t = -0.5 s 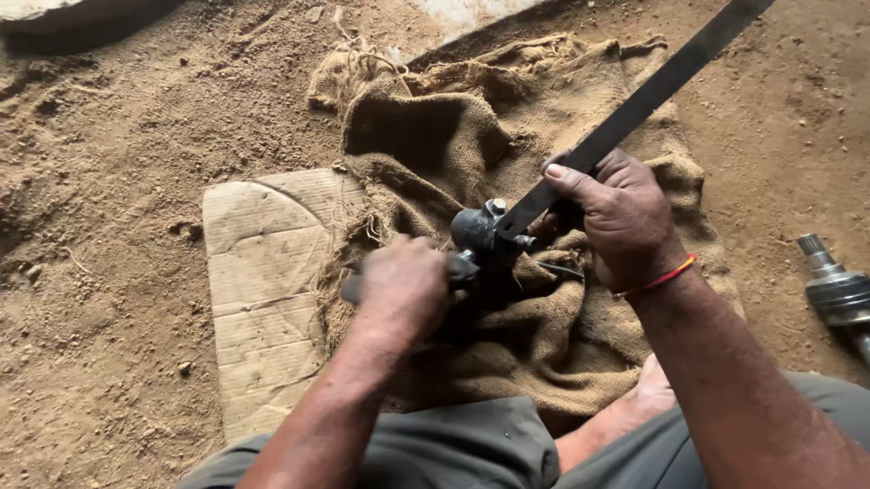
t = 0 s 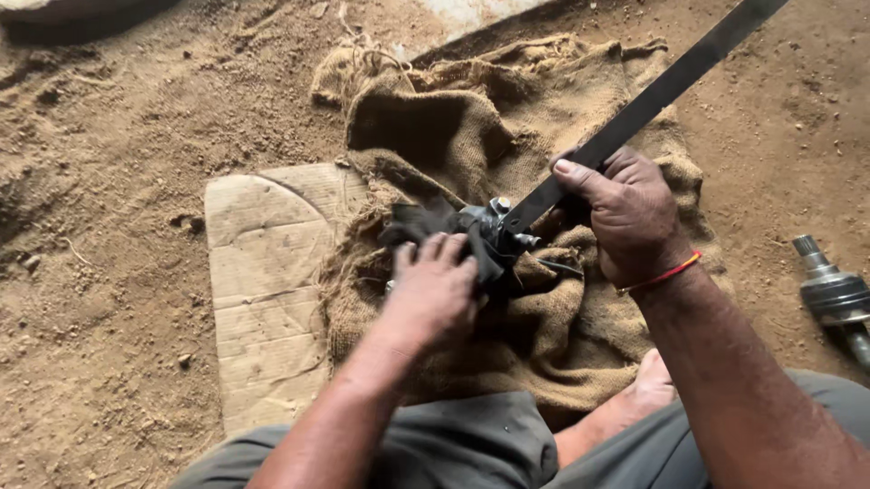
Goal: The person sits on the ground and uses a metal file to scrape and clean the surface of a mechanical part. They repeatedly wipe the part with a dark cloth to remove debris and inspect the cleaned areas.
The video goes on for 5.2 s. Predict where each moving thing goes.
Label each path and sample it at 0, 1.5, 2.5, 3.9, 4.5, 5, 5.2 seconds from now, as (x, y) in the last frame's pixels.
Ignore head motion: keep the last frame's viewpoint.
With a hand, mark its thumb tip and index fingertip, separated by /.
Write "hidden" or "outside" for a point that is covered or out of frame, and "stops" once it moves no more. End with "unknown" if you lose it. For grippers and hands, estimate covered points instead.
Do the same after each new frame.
long flat metal file blade: (646, 107) (582, 181) stops
dark cloth: (428, 228) (520, 315) (513, 283) (509, 280) (505, 288) (540, 229) (546, 241)
dark cylindrical mechanical part: (487, 236) (489, 228) (470, 232) (471, 242) (470, 237) (473, 222) (471, 215)
left hand: (466, 285)/(473, 256) (472, 301)/(472, 284) (454, 286)/(438, 250) (444, 288)/(434, 255) (452, 280)/(434, 246) (447, 265)/(429, 250) (445, 261)/(430, 239)
right hand: (564, 166)/(559, 172) (584, 277)/(568, 266) (510, 213)/(525, 213) (528, 238)/(537, 239) (509, 242)/(509, 225) (590, 148)/(579, 150) (558, 194)/(554, 164)

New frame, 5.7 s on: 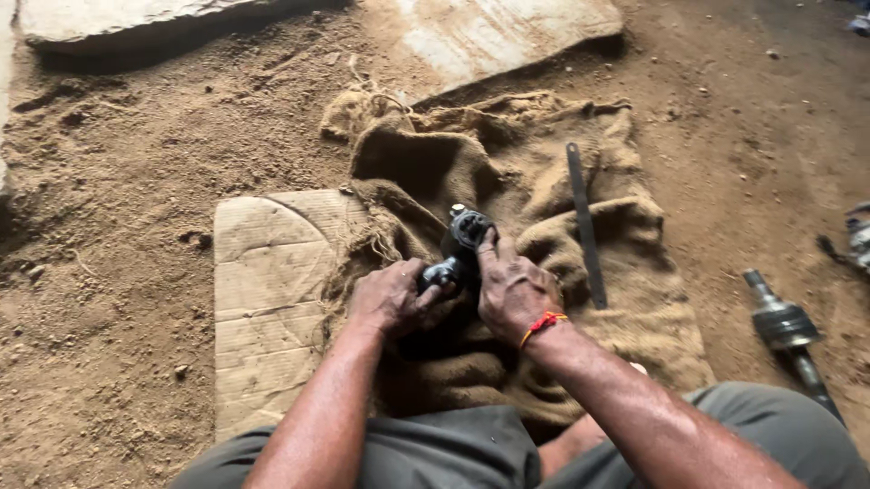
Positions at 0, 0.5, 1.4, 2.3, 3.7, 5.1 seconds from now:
dark cloth: (472, 299) (466, 312) (487, 310) (477, 295) (483, 308) (519, 317)
right hand: (498, 278)/(492, 229) (481, 269)/(460, 212) (494, 274)/(501, 209) (487, 308)/(508, 253) (497, 312)/(458, 256) (511, 295)/(491, 269)

